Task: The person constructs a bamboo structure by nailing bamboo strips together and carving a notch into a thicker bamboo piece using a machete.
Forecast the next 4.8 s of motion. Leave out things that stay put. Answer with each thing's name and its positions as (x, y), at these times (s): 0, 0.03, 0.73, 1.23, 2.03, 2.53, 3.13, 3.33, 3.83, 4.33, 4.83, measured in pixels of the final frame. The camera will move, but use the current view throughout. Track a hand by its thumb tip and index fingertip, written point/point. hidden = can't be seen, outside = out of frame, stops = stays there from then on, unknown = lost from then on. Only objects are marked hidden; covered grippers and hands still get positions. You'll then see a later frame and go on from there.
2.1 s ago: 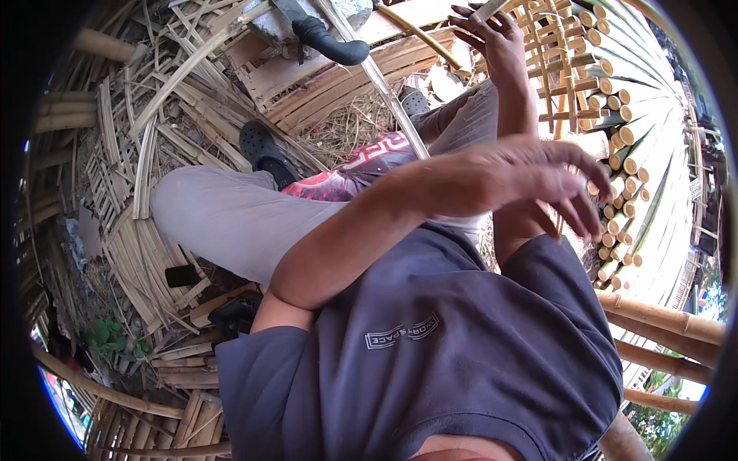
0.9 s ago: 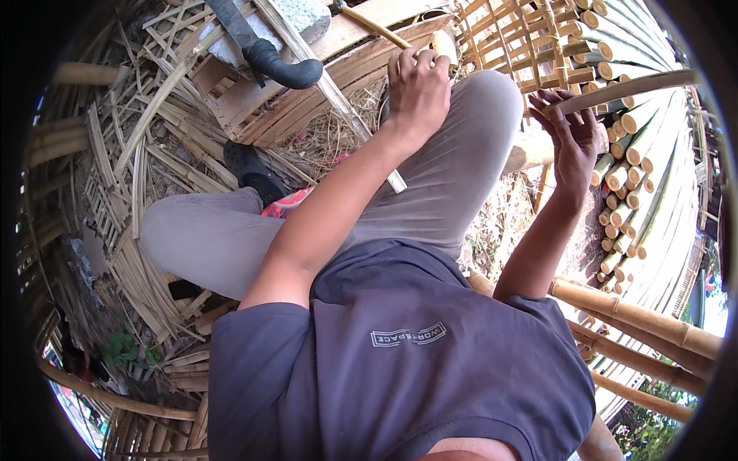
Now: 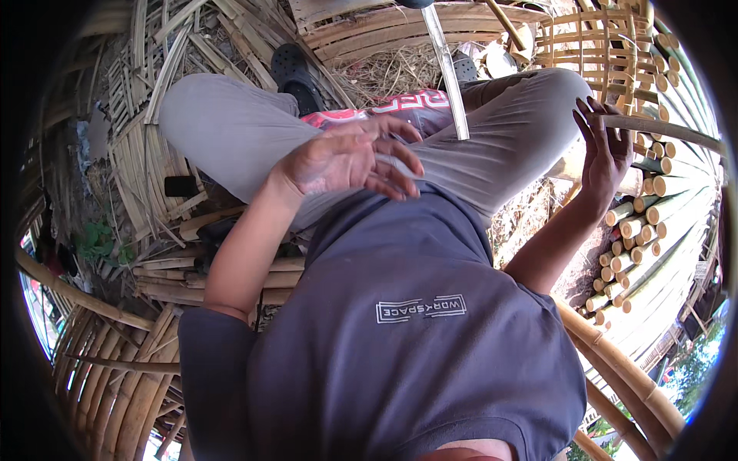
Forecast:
flat bamboo strip: (680, 133) (682, 136) (676, 138) (672, 141) (690, 237) hidden outside outside outside outside outside
left hand: (354, 99)/(335, 77) (366, 103)/(347, 79) (303, 96)/(295, 68) (409, 127)/(408, 117) (554, 91)/(577, 77) (583, 98)/(594, 87) outside outside outside outside outside
right hand: (603, 120)/(605, 108) (603, 121)/(606, 109) (598, 127)/(600, 113) (598, 131)/(603, 116) (643, 202)/(653, 194) (657, 212)/(665, 200) (467, 61)/(461, 37) (357, 95)/(341, 77) (336, 55)/(323, 71) (333, 109)/(329, 104) (331, 126)/(329, 111)

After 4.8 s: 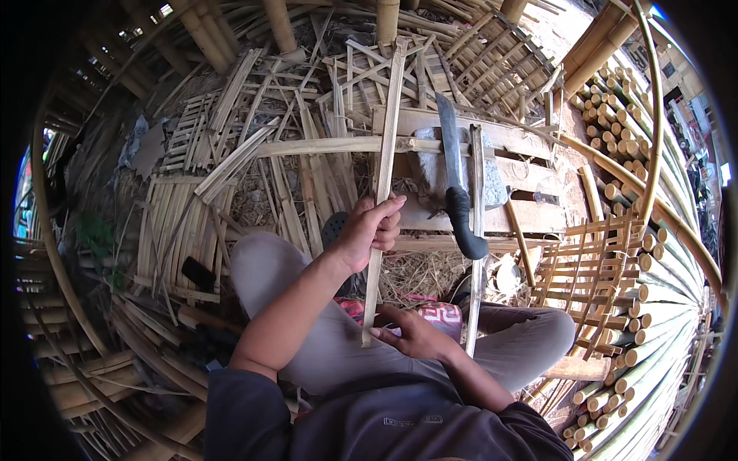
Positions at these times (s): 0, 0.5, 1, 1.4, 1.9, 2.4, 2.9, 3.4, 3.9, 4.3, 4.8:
flat bamboo strip: (384, 179) (387, 187) (362, 177) (397, 182) (317, 156) (277, 162) (279, 167) (313, 193) (424, 213) (433, 238) (437, 236)
machete with black handle: (455, 188) (455, 188) (457, 188) (460, 175) (341, 188) (258, 213) (239, 231) hidden hidden hidden hidden
left hand: (400, 200)/(388, 214) (402, 200)/(389, 213) (382, 188)/(373, 200) (417, 223)/(408, 228) (339, 251)/(355, 238) (301, 224)/(308, 233) (297, 208)/(304, 214) (327, 192)/(331, 192) (433, 209)/(443, 215) (438, 176)/(430, 126) (437, 167)/(437, 124)
right hand: (375, 332)/(373, 314) (450, 245)/(462, 229) (454, 224)/(483, 196) (467, 206)/(487, 203) (352, 204)/(383, 205) (265, 221)/(280, 216) (274, 248)/(276, 240) (357, 268)/(355, 254) (408, 300)/(405, 299) (417, 306)/(410, 308) (425, 306)/(426, 288)

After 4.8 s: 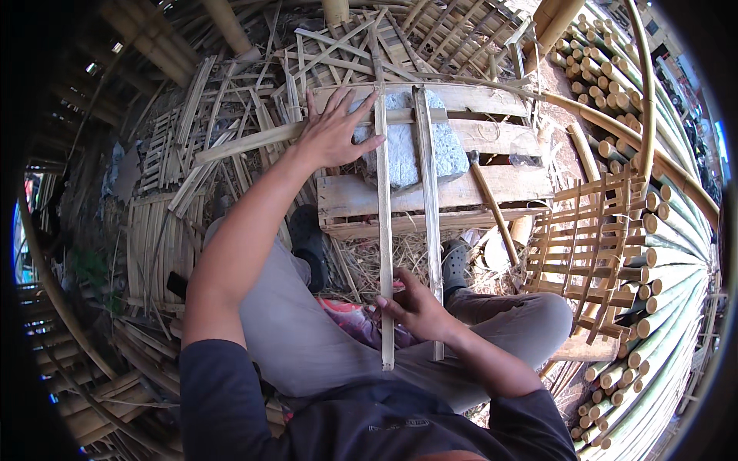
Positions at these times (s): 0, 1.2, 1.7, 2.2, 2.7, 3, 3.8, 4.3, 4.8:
right hand: (379, 302)/(383, 279) (389, 314)/(401, 253) (389, 314)/(401, 253) (389, 309)/(406, 249) (391, 310)/(403, 253) (386, 313)/(402, 253) (385, 314)/(403, 252) (384, 315)/(403, 253) (384, 311)/(411, 246)

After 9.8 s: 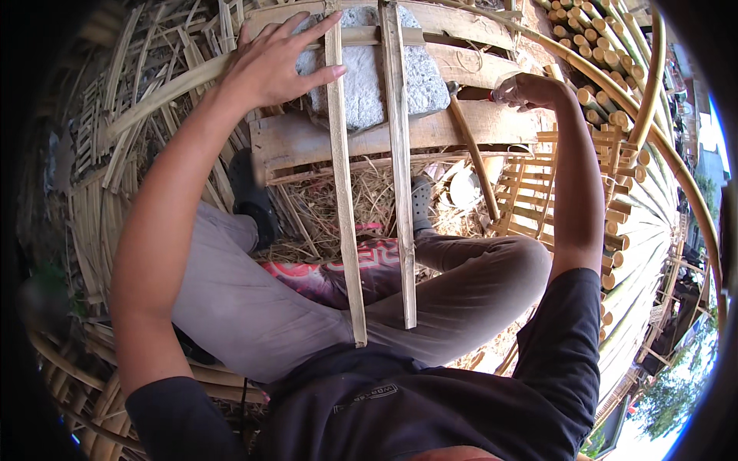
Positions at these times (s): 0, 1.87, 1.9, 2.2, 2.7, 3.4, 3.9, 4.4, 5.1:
right hand: (506, 98)/(495, 97) (524, 98)/(522, 98) (522, 97)/(521, 96) (530, 97)/(528, 96) (535, 102)/(537, 93) (530, 102)/(528, 93) (530, 101)/(529, 91) (527, 98)/(523, 87) (529, 101)/(528, 91)

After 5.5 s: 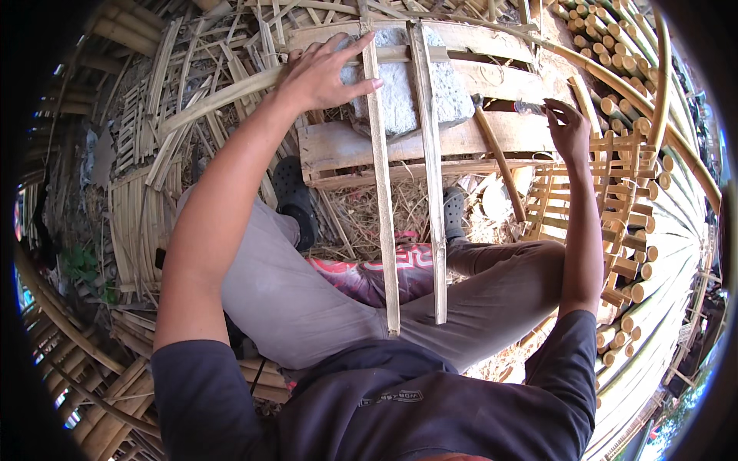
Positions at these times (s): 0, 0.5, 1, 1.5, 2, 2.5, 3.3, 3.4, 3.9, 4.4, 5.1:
small nail: hidden hidden hidden hidden hidden hidden hidden (400, 49) (374, 47) stops
right hand: (549, 110)/(547, 100) (550, 110)/(548, 100) (549, 111)/(548, 101) (547, 102)/(544, 93) (537, 100)/(538, 93) (522, 85)/(521, 81) (417, 44)/(414, 42) (409, 44)/(407, 41) (378, 46)/(379, 38) stops

